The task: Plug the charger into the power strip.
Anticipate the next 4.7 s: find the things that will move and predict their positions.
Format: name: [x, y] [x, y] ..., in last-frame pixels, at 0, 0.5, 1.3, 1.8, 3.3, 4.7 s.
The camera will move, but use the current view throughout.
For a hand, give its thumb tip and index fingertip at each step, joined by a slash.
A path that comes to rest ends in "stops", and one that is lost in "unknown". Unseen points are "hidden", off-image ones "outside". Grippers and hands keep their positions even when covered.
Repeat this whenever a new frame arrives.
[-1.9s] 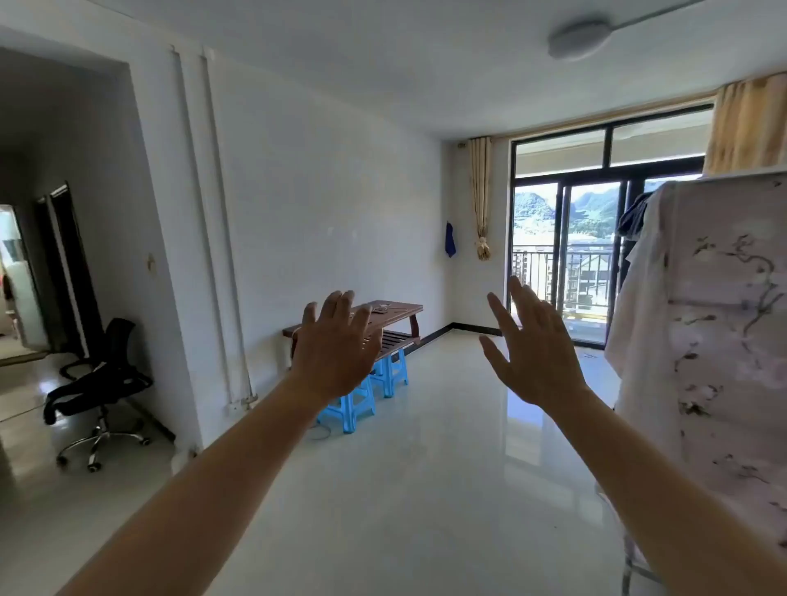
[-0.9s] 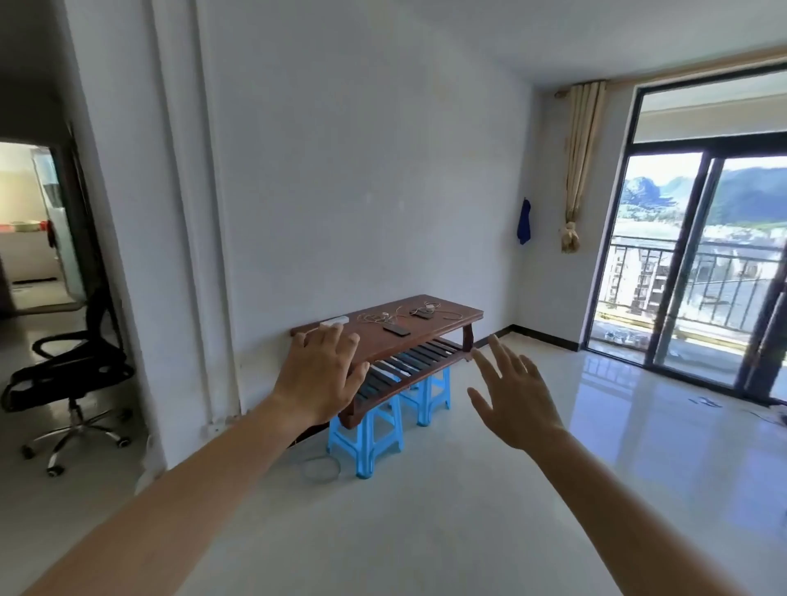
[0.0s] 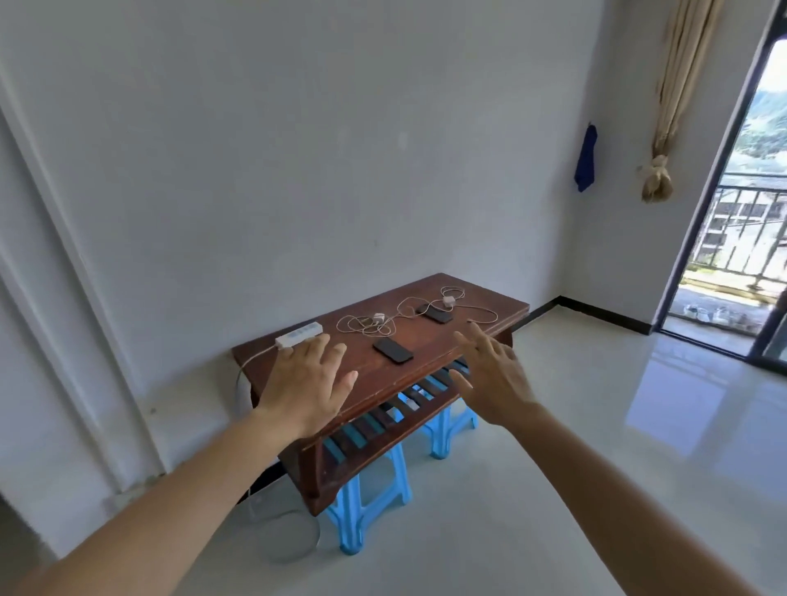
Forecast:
small white charger: [379, 318] [379, 318] [379, 318] [373, 318] [303, 323] [299, 326]
white charging cable: [364, 326] [364, 326] [364, 326] [364, 326] [339, 307] [350, 313]
left hand: [353, 371]/[340, 344] [364, 300]/[355, 291] [356, 346]/[346, 346] [349, 349]/[346, 346] [307, 350]/[293, 341] [305, 352]/[293, 341]
right hand: [448, 370]/[457, 331] [428, 303]/[432, 286] [380, 316]/[383, 313] [373, 317]/[377, 313] [309, 321]/[302, 319] [299, 328]/[293, 326]

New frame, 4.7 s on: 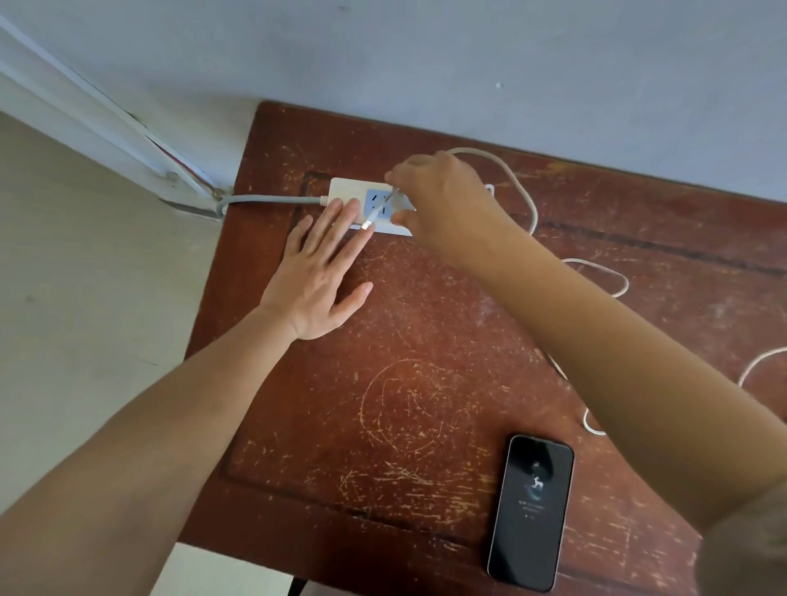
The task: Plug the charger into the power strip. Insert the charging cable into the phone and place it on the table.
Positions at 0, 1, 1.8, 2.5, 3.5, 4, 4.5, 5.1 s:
black phone with portrait wallpaper: [531, 511] [531, 511] [503, 473] [486, 560] [378, 509] [385, 573] outside outside
white charging cable: [590, 273] [591, 359] [578, 350] [599, 374] [598, 395] [600, 406] [596, 400] [589, 384]
left hand: [368, 279]/[367, 219] [488, 440]/[464, 383] [553, 494]/[477, 432] [414, 539]/[548, 404] [243, 445]/[418, 397] [208, 494]/[449, 464] [255, 519]/[570, 581] [296, 493]/[576, 532]
right hand: [397, 208]/[395, 178] outside/[738, 481] outside/[620, 571] outside outside outside outside outside

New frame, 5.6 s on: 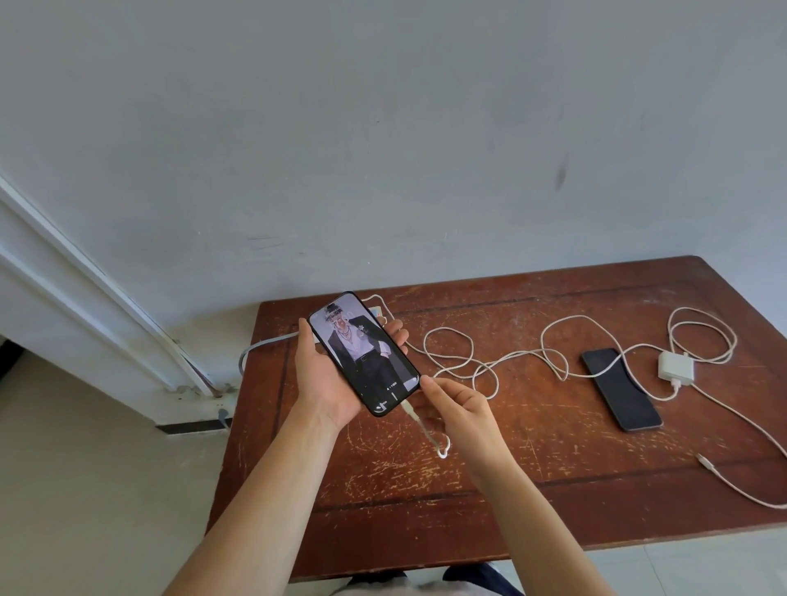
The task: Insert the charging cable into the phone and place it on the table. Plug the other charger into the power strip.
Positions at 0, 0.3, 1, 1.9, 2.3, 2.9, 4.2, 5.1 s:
large white charger: [676, 367] [676, 367] [676, 367] [676, 367] [676, 367] [676, 367] [676, 367] [721, 349]
black phone with portrait wallpaper: [365, 353] [363, 351] [372, 366] [349, 405] stops
white charging cable: [705, 354] [705, 354] [705, 354] [705, 354] [705, 354] [705, 354] [705, 354] [750, 317]
left hand: [309, 320]/[373, 320] [310, 318]/[371, 314] [330, 340]/[369, 340] [327, 412]/[334, 396] [320, 412]/[327, 397] [328, 377]/[326, 371] [619, 384]/[600, 360] [579, 392]/[564, 369]
right hand: [424, 378]/[407, 389] [420, 375]/[405, 385] [418, 392]/[403, 389] [372, 437]/[373, 430] [370, 435]/[368, 427] [402, 400]/[409, 380] [700, 407]/[726, 395] [706, 354]/[731, 343]

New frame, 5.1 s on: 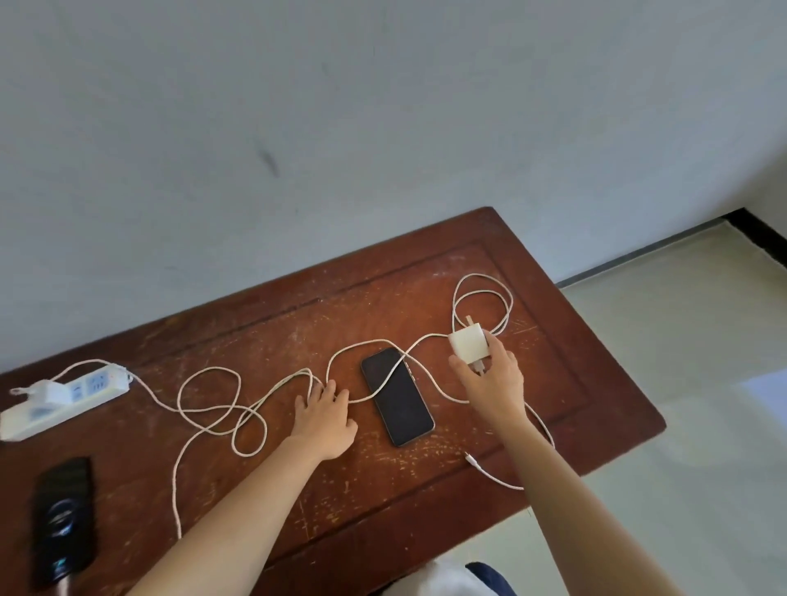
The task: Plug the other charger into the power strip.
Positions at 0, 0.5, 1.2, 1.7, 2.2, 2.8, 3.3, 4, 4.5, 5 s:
large white charger: [469, 343] [363, 361] [148, 387] [87, 399] [91, 381] [87, 385] [84, 385] [90, 387] [86, 387] [83, 389]
white charging cable: [483, 307] [492, 380] [373, 399] [337, 363] [338, 363] [350, 358] [356, 350] [369, 349] [391, 342] [459, 338]
left hand: [352, 414]/[344, 384] [309, 440]/[282, 399] [73, 477]/[55, 440] [79, 451]/[65, 417] [97, 432]/[70, 399] [62, 422]/[25, 385] [44, 370]/[60, 370] [38, 378]/[56, 372] [26, 410]/[35, 393] [90, 423]/[84, 385]
right hand: [450, 355]/[482, 330] [369, 400]/[373, 354] [124, 425]/[165, 367] [71, 421]/[83, 376] [105, 382]/[84, 363] [80, 391]/[75, 362] [75, 400]/[77, 369] [64, 403]/[64, 373] [65, 405]/[67, 368] [208, 415]/[233, 369]

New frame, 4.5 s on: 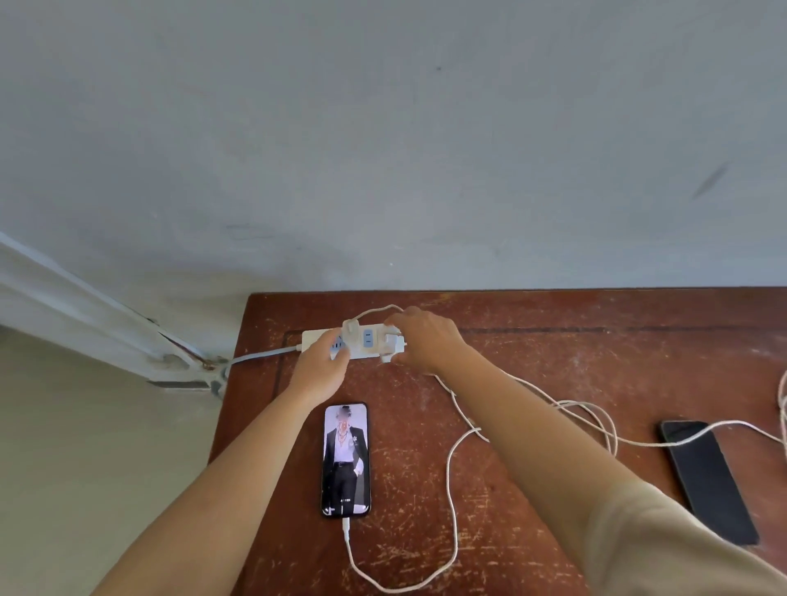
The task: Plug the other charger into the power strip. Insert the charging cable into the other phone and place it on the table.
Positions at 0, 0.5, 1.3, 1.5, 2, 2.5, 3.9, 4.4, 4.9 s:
black phone in a case: [708, 482] [708, 482] [708, 482] [704, 479] [776, 535] [740, 492] outside outside outside
white charging cable: [726, 423] outside outside outside outside [786, 443] outside outside outside
left hand: [348, 346]/[347, 330] [450, 398]/[436, 354] [617, 516]/[605, 470] [615, 513]/[602, 470] outside outside/[773, 473] outside unknown
right hand: [387, 357]/[386, 319] [578, 444]/[614, 404] [704, 528]/[766, 510] [724, 532]/[741, 514] outside outside outside outside outside

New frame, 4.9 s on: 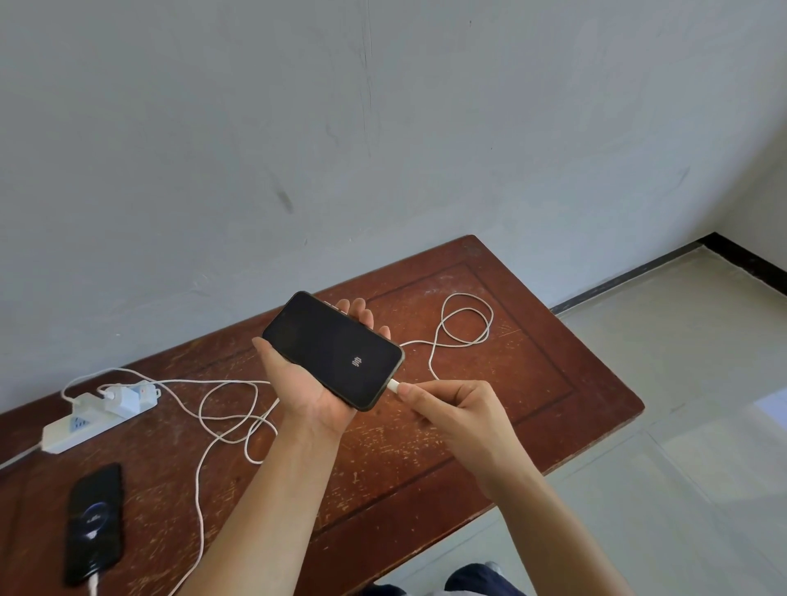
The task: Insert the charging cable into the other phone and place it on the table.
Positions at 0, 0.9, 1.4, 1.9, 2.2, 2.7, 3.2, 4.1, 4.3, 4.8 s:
black phone in a case: [333, 350] [349, 347] [369, 350] [377, 350] [376, 347] [375, 346] [379, 354] [401, 409] stops
left hand: [269, 329]/[340, 309] [283, 316]/[364, 304] [299, 309]/[388, 306] [312, 303]/[405, 309] [313, 299]/[405, 308] [311, 299]/[403, 308] [319, 309]/[393, 310] [380, 395]/[392, 399] [383, 393]/[389, 397] [377, 380]/[384, 392]
right hand: [402, 379]/[394, 398] [429, 359]/[412, 367] [445, 370]/[424, 372] [450, 376]/[432, 375] [451, 376]/[431, 375] [450, 378]/[430, 377] [458, 416]/[470, 436] [501, 447]/[492, 432] [502, 445]/[494, 434] [495, 445]/[488, 436]

